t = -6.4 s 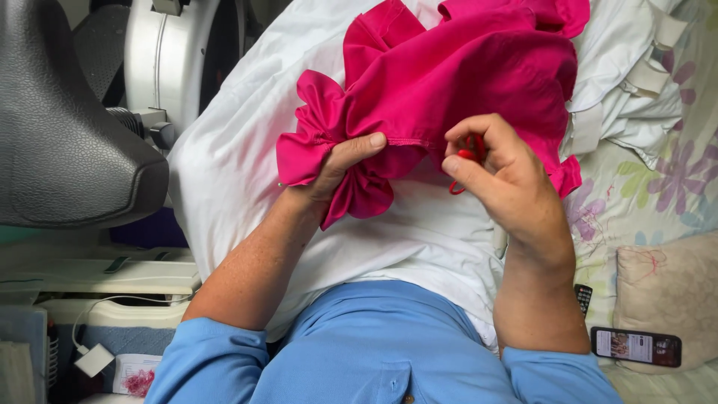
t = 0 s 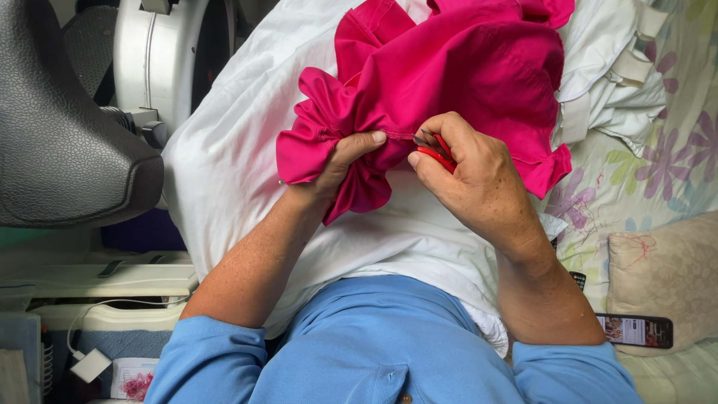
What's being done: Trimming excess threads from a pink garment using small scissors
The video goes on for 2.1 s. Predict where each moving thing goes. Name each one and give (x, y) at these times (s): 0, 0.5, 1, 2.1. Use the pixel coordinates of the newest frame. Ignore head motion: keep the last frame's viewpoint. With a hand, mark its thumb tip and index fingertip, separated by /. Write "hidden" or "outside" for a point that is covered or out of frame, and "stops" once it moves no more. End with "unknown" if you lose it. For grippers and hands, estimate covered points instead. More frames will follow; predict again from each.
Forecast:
small red scissors: (436, 154) (431, 155) (449, 144) (461, 137)
left hand: (385, 135)/(380, 115) (384, 137)/(387, 114) (376, 132)/(385, 122) (370, 135)/(371, 128)
right hand: (416, 159)/(423, 142) (415, 163)/(420, 146) (425, 147)/(423, 109) (446, 138)/(444, 133)

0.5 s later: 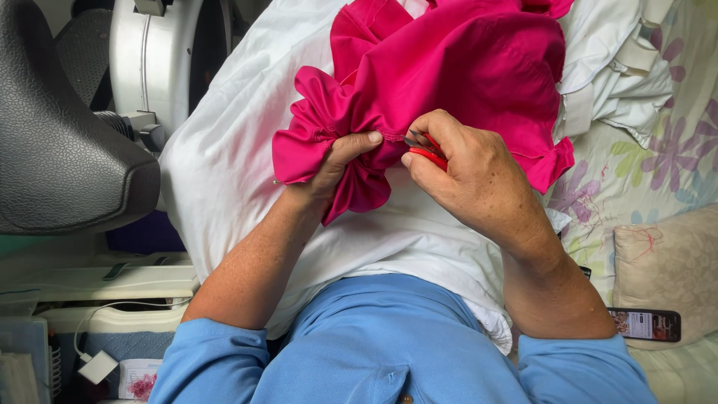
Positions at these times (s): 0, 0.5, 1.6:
small red scissors: (427, 153) (444, 140) (456, 133)
left hand: (380, 135)/(383, 112) (372, 131)/(382, 120) (367, 134)/(367, 127)
right hand: (411, 160)/(415, 144) (421, 145)/(418, 107) (442, 135)/(439, 130)

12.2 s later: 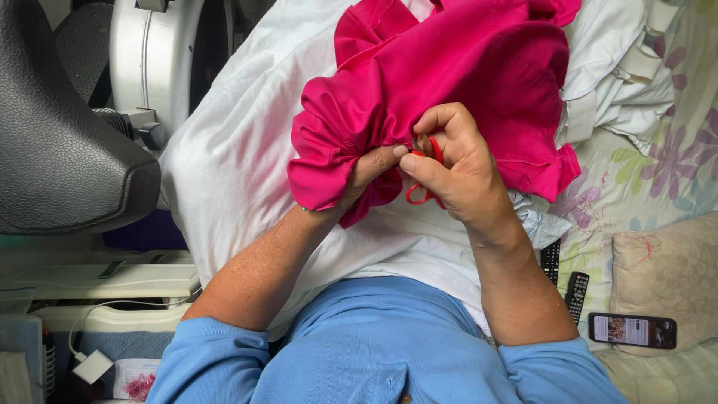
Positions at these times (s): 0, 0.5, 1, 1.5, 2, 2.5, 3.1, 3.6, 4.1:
small red scissors: (425, 163) (427, 167) (460, 145) (437, 147) (449, 144) (442, 145) (440, 145) (443, 141) (440, 138)
right hand: (410, 159)/(421, 127) (409, 157)/(423, 129) (433, 140)/(445, 126) (412, 135)/(406, 124) (418, 137)/(415, 122) (409, 130)/(411, 138) stops

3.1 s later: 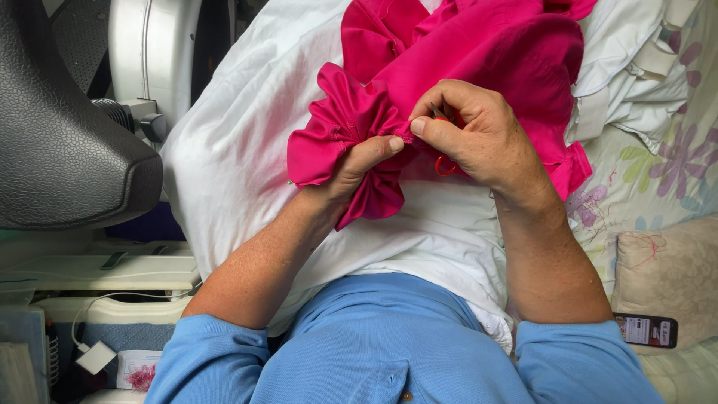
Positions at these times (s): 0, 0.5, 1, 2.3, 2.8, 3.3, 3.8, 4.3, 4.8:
small red scissors: (447, 137) (449, 133) (447, 130) (437, 152) stops
left hand: (400, 141)/(415, 125) (403, 143)/(406, 109) unknown
right hand: (415, 123)/(416, 128) (421, 122)/(422, 126) (416, 123)/(418, 128) (419, 159)/(421, 148) (420, 161)/(422, 149) (421, 160)/(425, 151) (424, 159)/(428, 149) (416, 157)/(415, 147) (421, 160)/(420, 149)

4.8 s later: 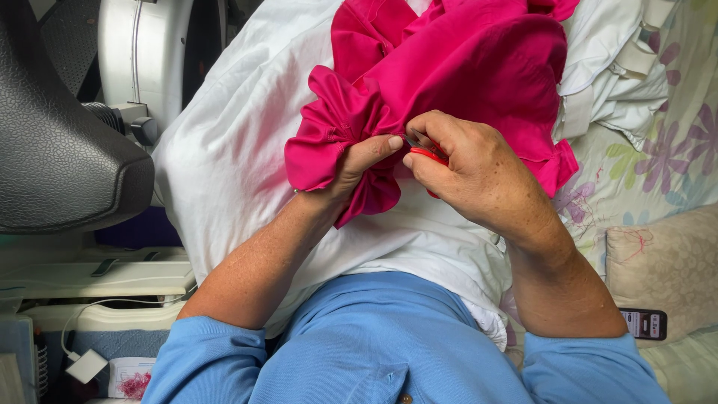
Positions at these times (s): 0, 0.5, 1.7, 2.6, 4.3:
small red scissors: (427, 155) (426, 155) (426, 154) (428, 157) (464, 127)
right hand: (414, 161)/(412, 150) (410, 159)/(409, 149) (406, 154)/(420, 132) (408, 150)/(416, 118) (435, 124)/(442, 103)

